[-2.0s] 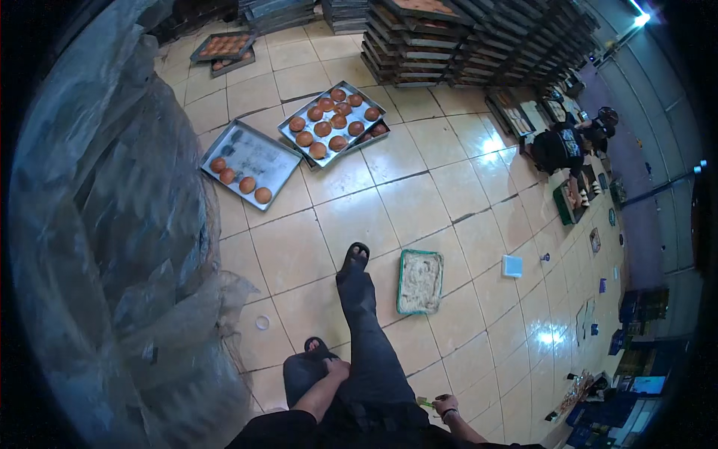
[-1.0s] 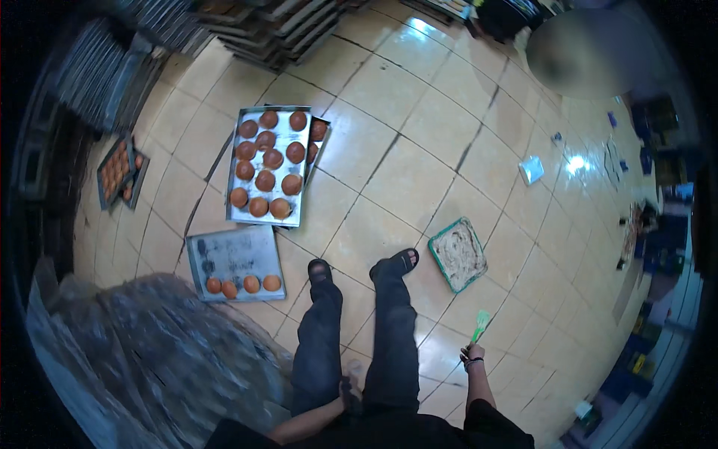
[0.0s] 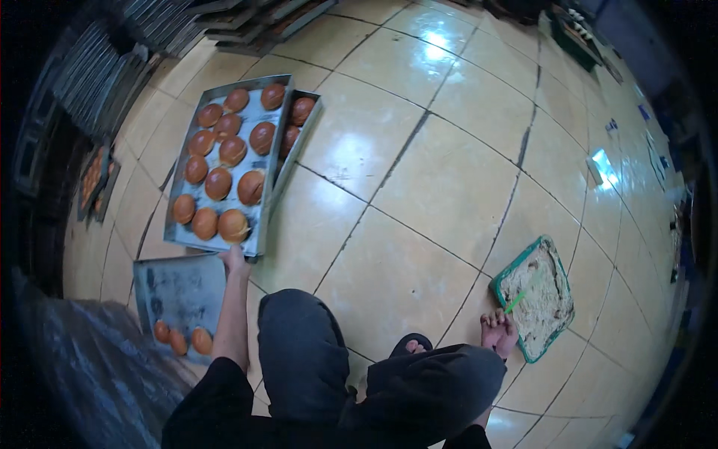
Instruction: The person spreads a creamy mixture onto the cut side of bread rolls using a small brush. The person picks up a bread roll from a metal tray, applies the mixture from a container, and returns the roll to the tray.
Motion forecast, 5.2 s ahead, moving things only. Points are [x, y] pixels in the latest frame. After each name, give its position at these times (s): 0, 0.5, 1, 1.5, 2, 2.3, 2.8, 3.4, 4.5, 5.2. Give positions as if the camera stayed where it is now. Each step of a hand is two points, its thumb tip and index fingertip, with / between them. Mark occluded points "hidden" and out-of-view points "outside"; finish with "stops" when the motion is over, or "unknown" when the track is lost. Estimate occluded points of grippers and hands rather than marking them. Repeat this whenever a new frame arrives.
green plastic spatula: [519, 296] [533, 345] [531, 352] [554, 348] [537, 314] [523, 319] [587, 353] [587, 353] [512, 309] [512, 290]
metal tray of bread rolls: [228, 165] [249, 169] [360, 193] [371, 190] [377, 193] stops
golden bread roll: [233, 226] [233, 226] [233, 226] [233, 226] [233, 226] [233, 226] [233, 226] [233, 226] [292, 231] [269, 229]
left hand: [234, 236]/[229, 238] [228, 288]/[216, 269] [247, 253]/[247, 232] [215, 325]/[209, 319] [251, 258]/[249, 244] [286, 217]/[272, 197] outside unknown
right hand: [513, 313]/[508, 309] [510, 349]/[502, 349] [516, 360]/[512, 358] [540, 355]/[529, 360] [538, 316]/[539, 322] [517, 311]/[520, 313] outside unknown

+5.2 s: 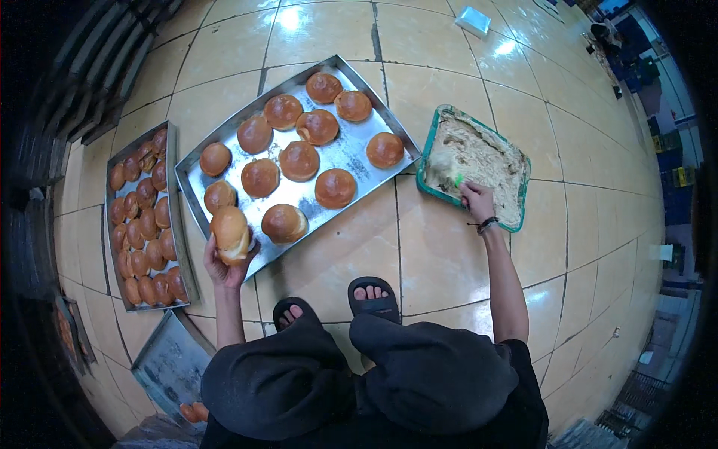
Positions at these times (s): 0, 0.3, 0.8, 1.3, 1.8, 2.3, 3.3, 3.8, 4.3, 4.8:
green plastic spatula: [454, 178] [447, 171] [337, 183] [345, 200] [330, 205] [331, 210] [321, 229] [334, 209] [302, 233] [305, 219]
golden bread roll: [230, 233] [273, 225] [311, 250] [287, 237] [307, 248] [278, 241] [284, 234] [244, 235] [253, 225] [262, 225]
left hand: [215, 235]/[231, 218] [236, 210]/[267, 194] [267, 231]/[289, 218] [249, 221]/[279, 210] [278, 240]/[296, 228] [250, 250]/[268, 222] [266, 237]/[275, 222] [224, 237]/[233, 223] [219, 243]/[234, 217] [224, 243]/[239, 216]
right hand: [464, 184]/[461, 190] [438, 196]/[440, 193] [318, 247]/[336, 207] [350, 231]/[346, 220] [334, 232]/[329, 235] [338, 234]/[334, 225] [330, 240]/[328, 239] [346, 230]/[343, 232] [315, 252]/[311, 243] [314, 244]/[312, 234]

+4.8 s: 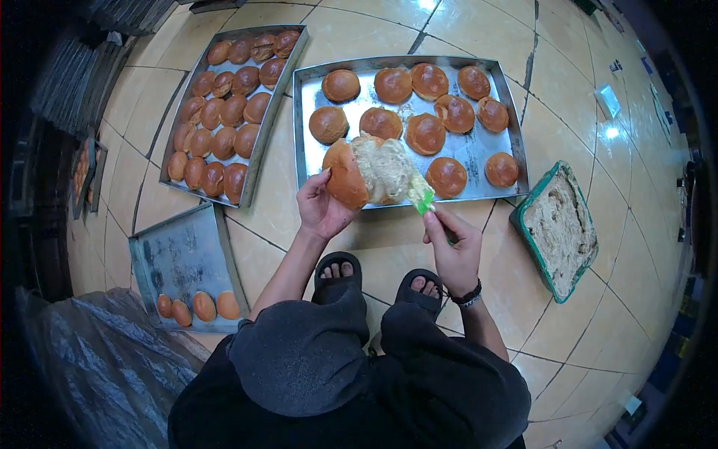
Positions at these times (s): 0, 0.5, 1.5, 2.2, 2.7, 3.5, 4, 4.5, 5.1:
green plastic spatula: [416, 190] [475, 198] [419, 199] [412, 215] [438, 213] [564, 238] [532, 228] [518, 227] [457, 212]
golden bread roll: [361, 172] [333, 166] [326, 170] stops
golden bread roll: [447, 177] [447, 177] [447, 177] [447, 177] [447, 177] [450, 182] [426, 163] [453, 190] [443, 186]
left hand: [325, 170]/[351, 152] [324, 156]/[328, 152] [360, 155]/[376, 153] [395, 181]/[389, 164] [388, 172]/[381, 158] [435, 196]/[453, 167] [418, 156]/[417, 146] [426, 175]/[438, 171] [437, 184]/[437, 170]
right hand: [426, 219]/[425, 208] [478, 225]/[471, 218] [429, 230]/[423, 219] [416, 234]/[415, 216] [454, 245]/[448, 229] [570, 251]/[569, 251] [537, 241]/[537, 242] [517, 249]/[513, 242] [458, 241]/[460, 230]

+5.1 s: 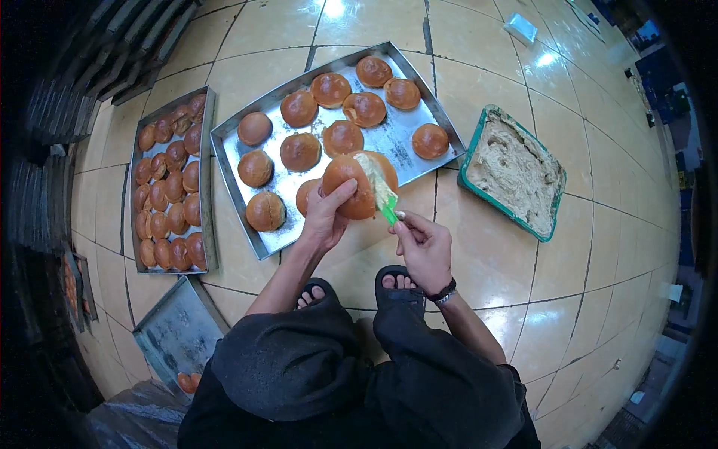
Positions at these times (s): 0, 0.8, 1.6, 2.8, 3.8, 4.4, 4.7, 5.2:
green plastic spatula: [386, 202] [498, 207] [388, 185] [519, 198] [500, 187] [468, 182] [430, 183] [425, 187]
golden bread roll: [358, 184] [381, 172] stops
golden bread roll: [430, 141] [420, 140] [371, 157] [422, 148] stops
golden bread roll: [402, 94] [402, 94] [402, 94] [399, 95] [386, 143] [390, 163] stops
left hand: [351, 185]/[351, 171] [432, 151]/[426, 122] [345, 150]/[361, 142] [411, 88]/[395, 94] [376, 135]/[388, 134] [381, 170]/[380, 149] [380, 183]/[387, 147] [393, 175]/[391, 148]
right hand: [397, 228]/[397, 217] [501, 237]/[498, 229] [393, 212]/[393, 200] [532, 218]/[532, 215] [505, 200]/[504, 198] [475, 210]/[471, 199] [442, 209]/[438, 197] [437, 211]/[428, 199]

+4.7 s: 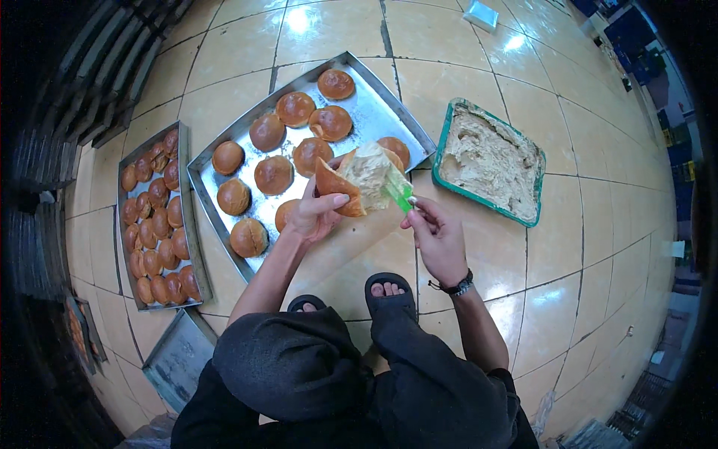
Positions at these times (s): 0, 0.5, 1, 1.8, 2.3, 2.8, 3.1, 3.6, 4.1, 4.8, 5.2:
green plastic spatula: [397, 190] [393, 194] [467, 177] [436, 175] [397, 160] [360, 198] [371, 218] [415, 187] [491, 166] [474, 160] [491, 174]
golden bread roll: [352, 182] [357, 179] [372, 116] stops
golden bread roll: [330, 123] [330, 123] [330, 123] [340, 154] [350, 196] [329, 183] [346, 183] [343, 142] [332, 125] stops
golden bread roll: [312, 156] [312, 156] [312, 156] [312, 156] [312, 156] [312, 156] [312, 156] [311, 159] [310, 162] [305, 153] [317, 183]
left hand: [344, 199]/[349, 161] [357, 188]/[354, 161] [323, 105]/[308, 113] [336, 153]/[335, 140] [354, 196]/[348, 167] [313, 192]/[322, 156] [348, 190]/[339, 159] [339, 135]/[337, 132] [323, 164]/[297, 148] [313, 145]/[290, 141] [309, 148]/[305, 161]
right hand: [412, 214]/[408, 202] [407, 217]/[398, 206] [474, 204]/[469, 194] [436, 203]/[434, 192] [376, 200]/[390, 178] [376, 232]/[371, 216] [376, 233]/[370, 228] [430, 219]/[423, 209] [502, 180]/[505, 184] [481, 171]/[480, 174] [494, 184]/[491, 183]

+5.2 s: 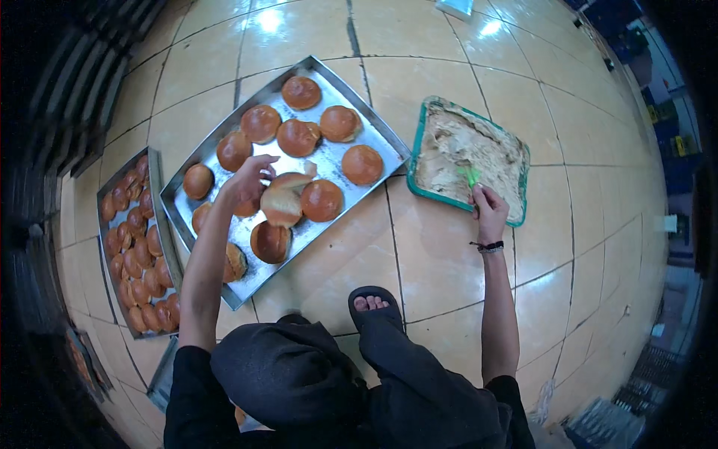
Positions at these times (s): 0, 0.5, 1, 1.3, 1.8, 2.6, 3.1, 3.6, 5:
green plastic spatula: [470, 175] [387, 193] [349, 199] [342, 206] [314, 217] [367, 192] [462, 153] [451, 145] [351, 203]
golden bread roll: [286, 199] [274, 209] [281, 210] [270, 213] [285, 218] [275, 176] [279, 171] stops
golden bread roll: [246, 203] [246, 203] [246, 203] [246, 203] [246, 203] [246, 203] [243, 194] [228, 198] [264, 224]
left hand: [273, 165]/[271, 177] [260, 207]/[260, 190] [298, 221]/[271, 194] [273, 218]/[265, 196] [268, 228]/[273, 199] [264, 178]/[243, 174] [249, 191]/[228, 186] [203, 204]/[216, 189] [261, 214]/[244, 220]
right hand: [473, 186]/[470, 184] [412, 209]/[410, 207] [372, 212]/[377, 209] [368, 221]/[371, 217] [336, 225]/[341, 226] [395, 205]/[401, 202] [466, 160]/[472, 162] [454, 155]/[455, 158] [370, 222]/[368, 215]

